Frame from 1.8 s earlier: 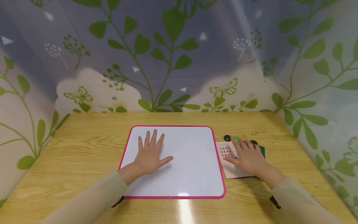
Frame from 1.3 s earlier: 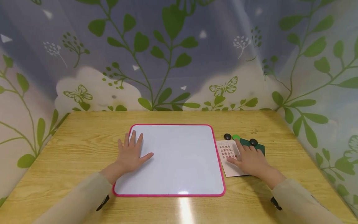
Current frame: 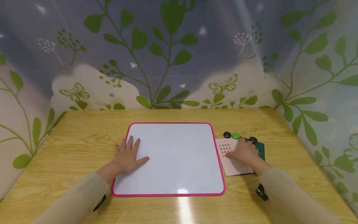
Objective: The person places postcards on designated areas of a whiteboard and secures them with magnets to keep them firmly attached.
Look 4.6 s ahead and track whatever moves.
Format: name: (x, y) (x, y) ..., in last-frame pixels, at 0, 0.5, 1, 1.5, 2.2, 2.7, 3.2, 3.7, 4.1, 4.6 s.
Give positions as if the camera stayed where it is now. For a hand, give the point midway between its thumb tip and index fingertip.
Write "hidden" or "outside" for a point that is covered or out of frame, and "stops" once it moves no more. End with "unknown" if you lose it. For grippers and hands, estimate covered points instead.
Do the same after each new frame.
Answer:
pale pink postcard: (233, 158) (234, 156) (238, 161) (240, 162) (244, 161) (240, 158) (226, 155) (207, 156) (202, 156) (200, 156)
right hand: (232, 147) (233, 146) (240, 144) (240, 146) (244, 144) (242, 142) (229, 139) (212, 139) (207, 139) (206, 139)

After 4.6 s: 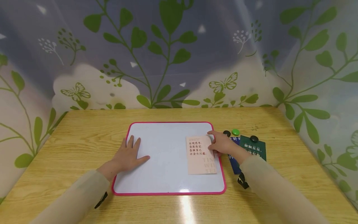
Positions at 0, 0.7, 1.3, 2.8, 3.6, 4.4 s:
round black magnet: (227, 133) (227, 133) (226, 133) (222, 129) (209, 131) (197, 137)
right hand: (206, 138) (218, 131) (225, 131) (219, 129) (207, 130) (197, 137)

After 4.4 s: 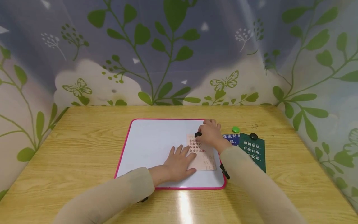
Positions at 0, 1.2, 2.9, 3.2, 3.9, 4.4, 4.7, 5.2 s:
dark green postcard: (253, 151) (253, 152) hidden (254, 150) (248, 148) (223, 146) (203, 145) (179, 147)
right hand: (197, 134) (253, 140) unknown

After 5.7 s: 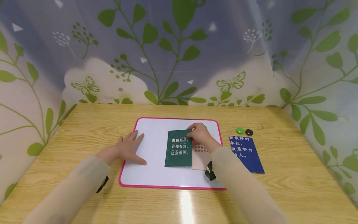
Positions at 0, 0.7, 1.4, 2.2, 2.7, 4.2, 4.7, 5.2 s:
round black magnet: (249, 132) (249, 132) (249, 132) (248, 132) (248, 131) (186, 129) (179, 134) (179, 134)
right hand: (187, 131) (195, 127) (219, 125) (247, 130) (246, 132) (187, 129) (179, 133) (179, 133)

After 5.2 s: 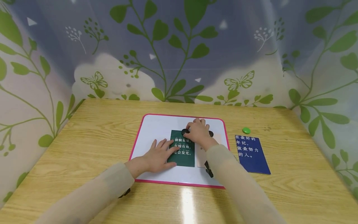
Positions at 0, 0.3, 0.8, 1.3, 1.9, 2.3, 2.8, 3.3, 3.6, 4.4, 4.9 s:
blue postcard: (252, 154) (252, 154) (252, 154) (252, 154) (253, 154) (254, 154) (253, 154) (254, 151) (242, 146) (177, 137) (164, 140)
right hand: (185, 131) (190, 128) (220, 126) (245, 132) (251, 143) (253, 144) (257, 142) (258, 136) (247, 131) (190, 121) (176, 124)

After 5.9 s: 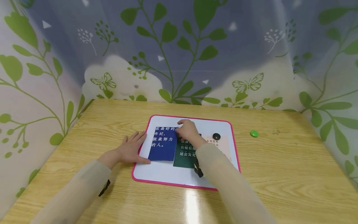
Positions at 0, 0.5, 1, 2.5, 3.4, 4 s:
round green magnet: (254, 134) (254, 134) (254, 134) (254, 133) (228, 122) (193, 118)
right hand: (177, 126) (189, 121) (209, 121) (251, 133) (226, 123) (193, 118)

